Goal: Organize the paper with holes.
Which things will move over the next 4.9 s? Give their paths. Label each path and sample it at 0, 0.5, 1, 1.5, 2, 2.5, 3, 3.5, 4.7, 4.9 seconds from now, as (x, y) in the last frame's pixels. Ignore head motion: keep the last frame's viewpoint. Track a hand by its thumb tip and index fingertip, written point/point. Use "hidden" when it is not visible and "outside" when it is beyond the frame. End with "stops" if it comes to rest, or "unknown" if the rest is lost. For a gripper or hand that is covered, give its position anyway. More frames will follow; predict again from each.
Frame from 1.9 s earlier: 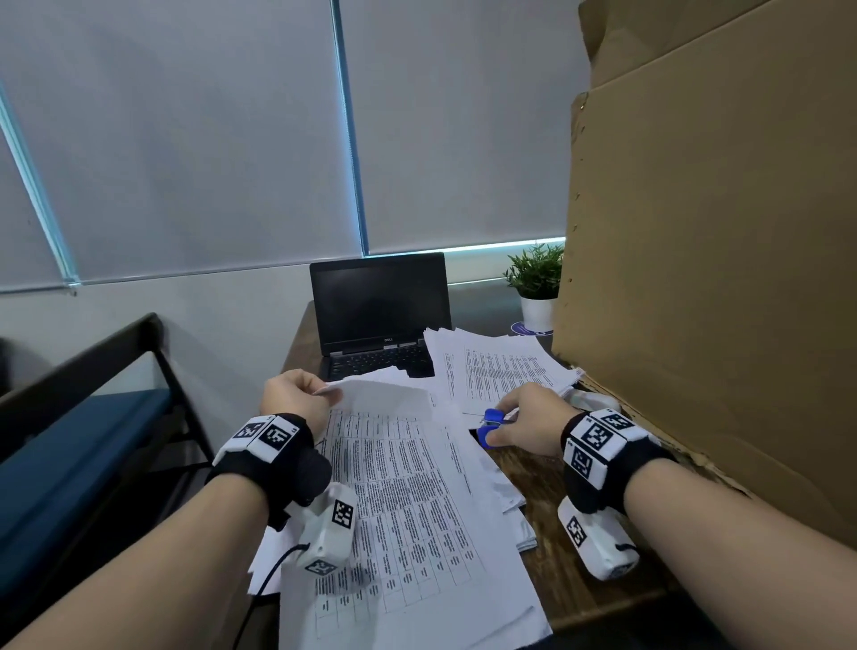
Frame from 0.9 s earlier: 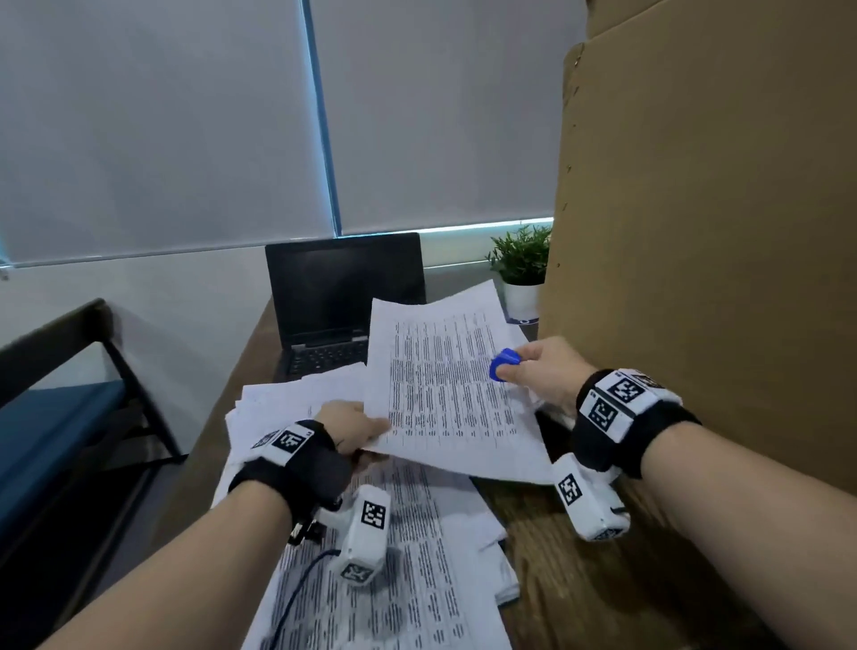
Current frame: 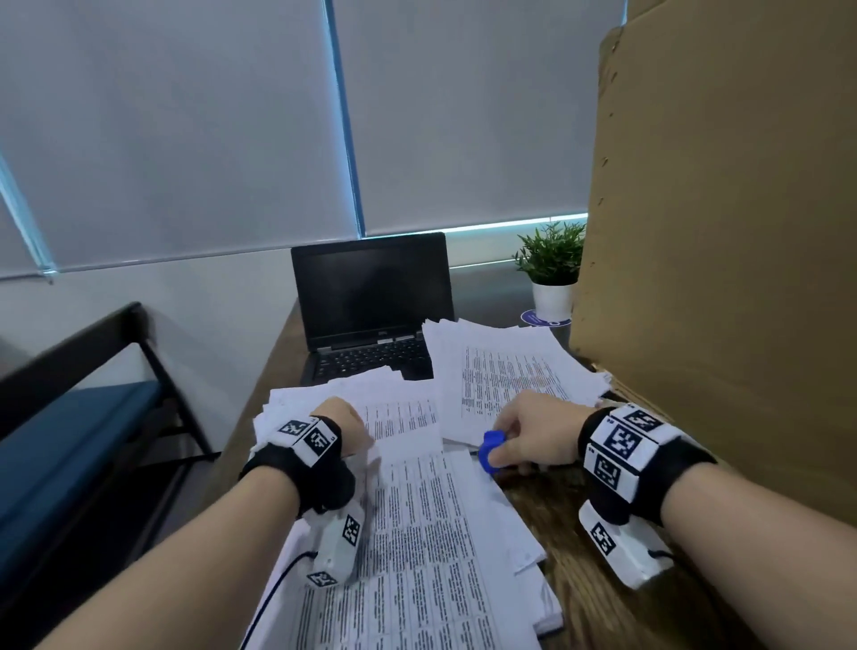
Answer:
blue staple remover: (491, 450) (457, 463) (425, 441) (338, 411) (337, 421) (337, 422) (348, 418) (360, 411) (548, 487) (558, 483)
printed paper sheet: (412, 539) (396, 544) (396, 541) (399, 556) (397, 563) (396, 567) (396, 570) (403, 573) (398, 564) (404, 565)
left hand: (367, 439)/(362, 437) (350, 484)/(330, 457) (323, 428)/(323, 431) (301, 405)/(319, 421) (308, 403)/(329, 420) (312, 401)/(328, 427) (324, 395)/(337, 423) (336, 402)/(352, 425) (332, 415)/(339, 432) (343, 412)/(347, 432)
right hand: (487, 456)/(502, 454) (454, 471)/(473, 465) (419, 453)/(441, 443) (324, 428)/(339, 418) (319, 432)/(342, 422) (319, 434)/(338, 417) (331, 428)/(349, 416) (346, 419)/(366, 408) (546, 497)/(569, 481) (561, 490)/(572, 474)

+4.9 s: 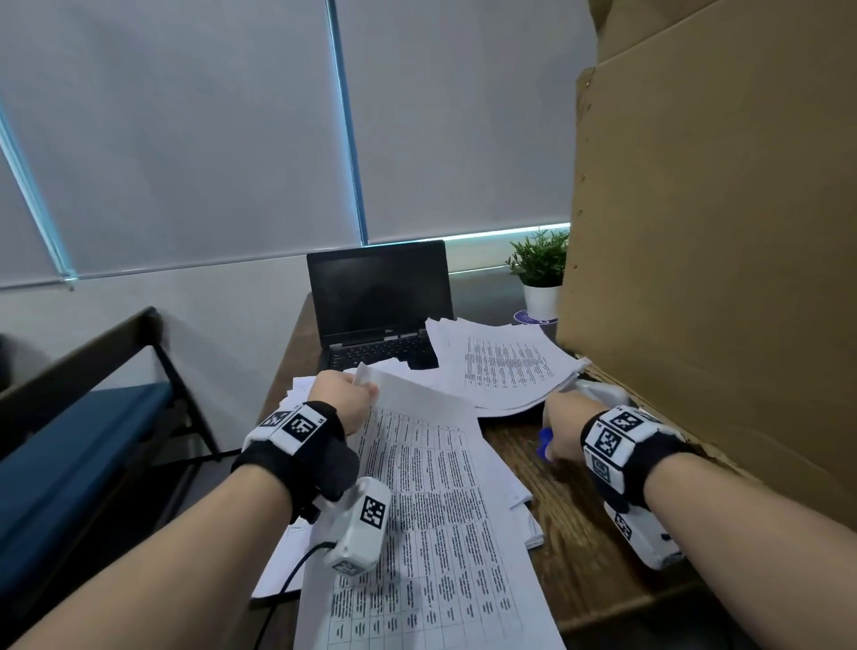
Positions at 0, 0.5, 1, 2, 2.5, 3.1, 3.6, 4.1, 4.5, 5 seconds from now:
blue staple remover: (545, 444) (484, 408) (469, 399) (502, 384) (435, 463) (435, 456) (434, 474) (435, 445) (413, 380) (424, 378)
printed paper sheet: (420, 509) (415, 456) (400, 427) (495, 344) (498, 354) stops
printed paper sheet: hidden hidden hidden (421, 443) (392, 438) (387, 449) (370, 463) (368, 454) (361, 449) (371, 466)
left hand: (369, 386)/(373, 401) (330, 353)/(332, 358) (310, 363)/(312, 377) (423, 403)/(425, 407) (343, 463)/(328, 456) (337, 476)/(326, 459) (308, 453)/(283, 428) (297, 447)/(306, 429) (286, 430)/(296, 410) (288, 357)/(298, 356)
right hand: (548, 449)/(557, 435) (484, 408)/(479, 403) (470, 402)/(467, 407) (494, 390)/(503, 392) (433, 468)/(443, 453) (430, 462)/(443, 447) (429, 481)/(438, 461) (428, 450)/(436, 439) (405, 386)/(407, 382) (414, 385)/(428, 379)

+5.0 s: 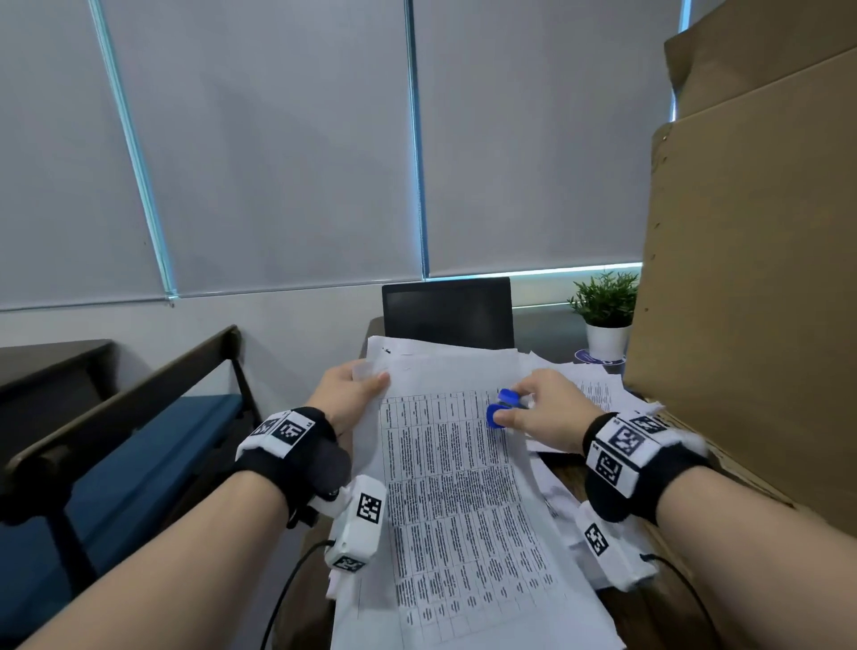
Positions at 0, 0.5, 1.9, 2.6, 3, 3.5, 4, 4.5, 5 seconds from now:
blue staple remover: (503, 407) (461, 375) (491, 387) (534, 390) (591, 479) (595, 414) (502, 396) (493, 391) (501, 379)
printed paper sheet: (451, 487) (479, 509) (505, 525) (515, 528) (520, 534) (523, 534) (530, 538) (531, 540) (514, 536)
left hand: (386, 378)/(392, 378) (429, 378)/(440, 376) (474, 383)/(477, 387) (483, 388)/(481, 393) (477, 399)/(474, 413) (465, 400)/(458, 410) (482, 393)/(468, 406) (478, 382)/(485, 405) (459, 384)/(465, 400)
right hand: (496, 412)/(507, 408) (456, 385)/(464, 369) (485, 389)/(492, 385) (529, 391)/(530, 405) (590, 480)/(614, 473) (584, 424)/(611, 427) (495, 401)/(503, 392) (484, 392)/(494, 382) (494, 383)/(503, 399)

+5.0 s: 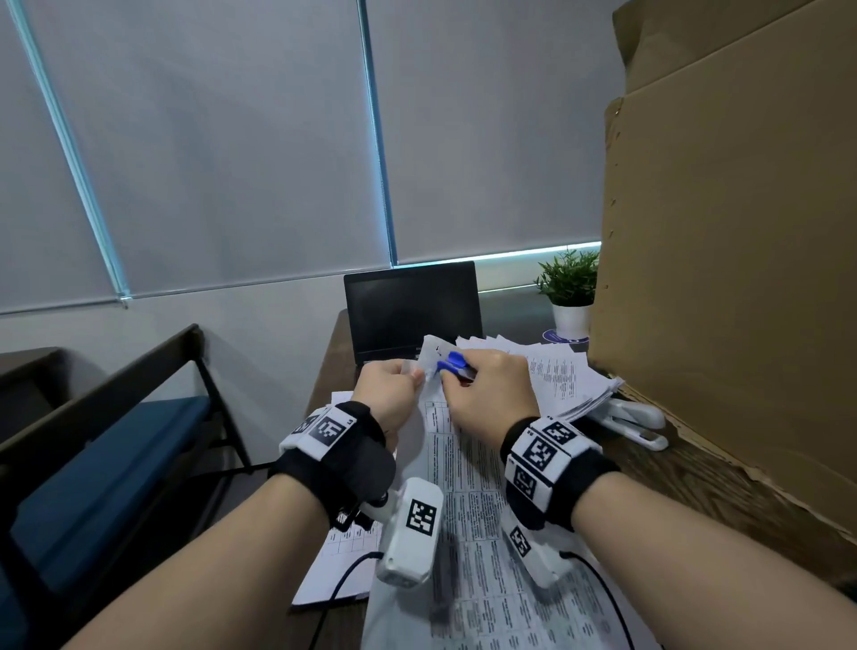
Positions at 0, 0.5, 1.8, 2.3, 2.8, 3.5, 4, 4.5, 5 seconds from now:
blue staple remover: (455, 366) (538, 419) (496, 446) (499, 405) (520, 428) (569, 370) (480, 365) (423, 343) (421, 310)
printed paper sheet: (474, 523) (468, 521) (419, 486) (444, 465) (459, 435) (523, 368) (500, 386) stops
left hand: (414, 373)/(419, 389) (390, 390)/(399, 405) (344, 354)/(334, 363) (367, 430)/(362, 424) (378, 368)/(369, 373) (374, 403)/(385, 387) (391, 384)/(391, 383) (375, 335)/(386, 341) (389, 322)/(409, 325)
right hand: (448, 370)/(458, 386) (536, 422)/(554, 426) (495, 452)/(499, 456) (498, 411)/(490, 400) (515, 431)/(523, 438) (559, 374)/(575, 383) (472, 375)/(474, 348) (413, 361)/(423, 342) (416, 323)/(420, 304)

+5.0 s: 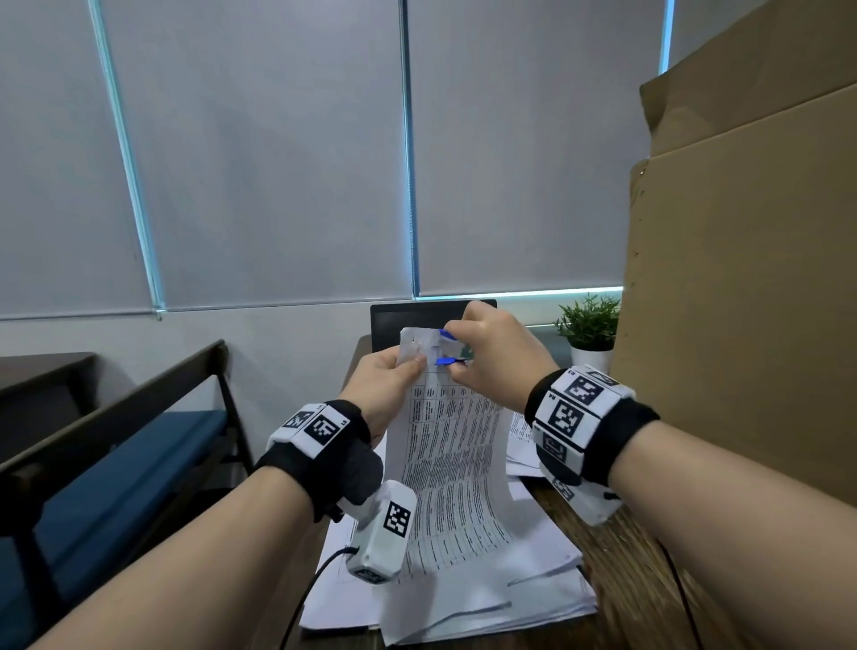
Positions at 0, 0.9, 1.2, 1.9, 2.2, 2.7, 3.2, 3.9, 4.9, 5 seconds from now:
blue staple remover: (451, 348) (483, 354) (530, 404) (587, 483) (544, 458) (545, 415) (584, 407) (574, 433) (593, 438) (589, 434)
printed paper sheet: (450, 465) (446, 469) (449, 482) (455, 481) (462, 453) (481, 413) (544, 408) (519, 408) stops
left hand: (421, 358)/(439, 362) (429, 349)/(427, 377) (434, 375)/(434, 395) (448, 383)/(448, 403) (443, 359)/(443, 378) (424, 367)/(413, 371) (488, 446)/(489, 447) (496, 440)/(494, 429) (499, 432)/(504, 439) (497, 433)/(499, 433)
right hand: (447, 361)/(450, 343) (480, 360)/(489, 366) (525, 408)/(542, 420) (580, 493)/(605, 489) (541, 463)/(540, 449) (539, 420)/(538, 417) (572, 406)/(582, 417) (564, 436)/(578, 440) (584, 439)/(600, 441) (579, 436)/(596, 438)

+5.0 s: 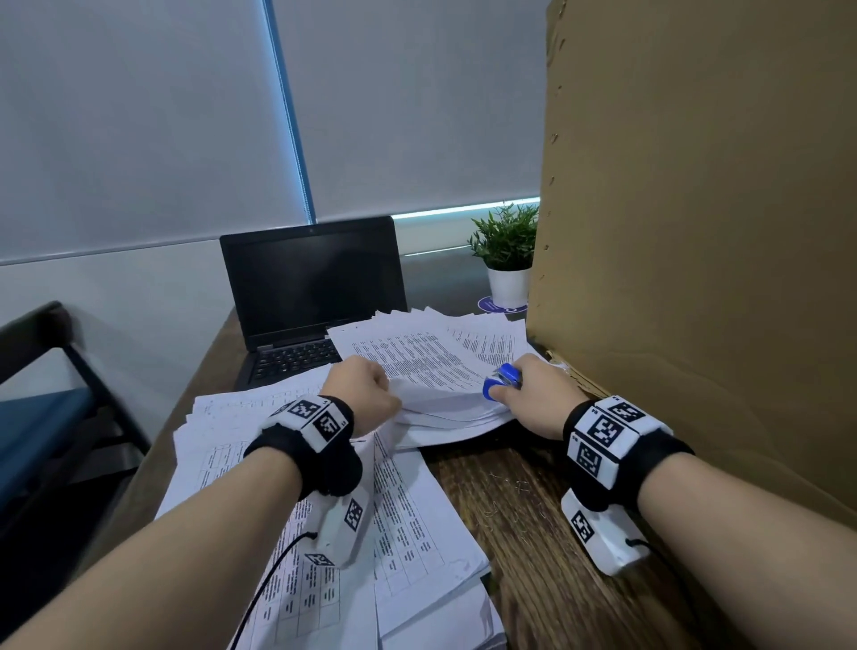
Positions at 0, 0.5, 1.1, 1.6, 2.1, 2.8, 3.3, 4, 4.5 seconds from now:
blue staple remover: (501, 381) (480, 379) (495, 391) (371, 472) (364, 479) (358, 482) (364, 479) (250, 372) (238, 377)
printed paper sheet: (419, 365) (421, 351) (445, 370) (414, 380) stops
printed paper sheet: (292, 543) (292, 543) (292, 543) (258, 533) (245, 525) (230, 530) (222, 530) outside outside
left hand: (383, 397)/(383, 399) (370, 379)/(357, 376) (358, 410)/(371, 396) (247, 508)/(207, 508) (202, 494)/(189, 483) (204, 476)/(216, 437) (225, 427)/(234, 399) (160, 424)/(181, 400) (167, 422)/(198, 402)
right hand: (488, 386)/(510, 385) (469, 396)/(478, 374) (483, 403)/(510, 391) (365, 484)/(392, 468) (356, 482)/(397, 475) (354, 482)/(396, 471) (360, 481)/(403, 477) (242, 390)/(255, 365) (246, 391)/(252, 368)

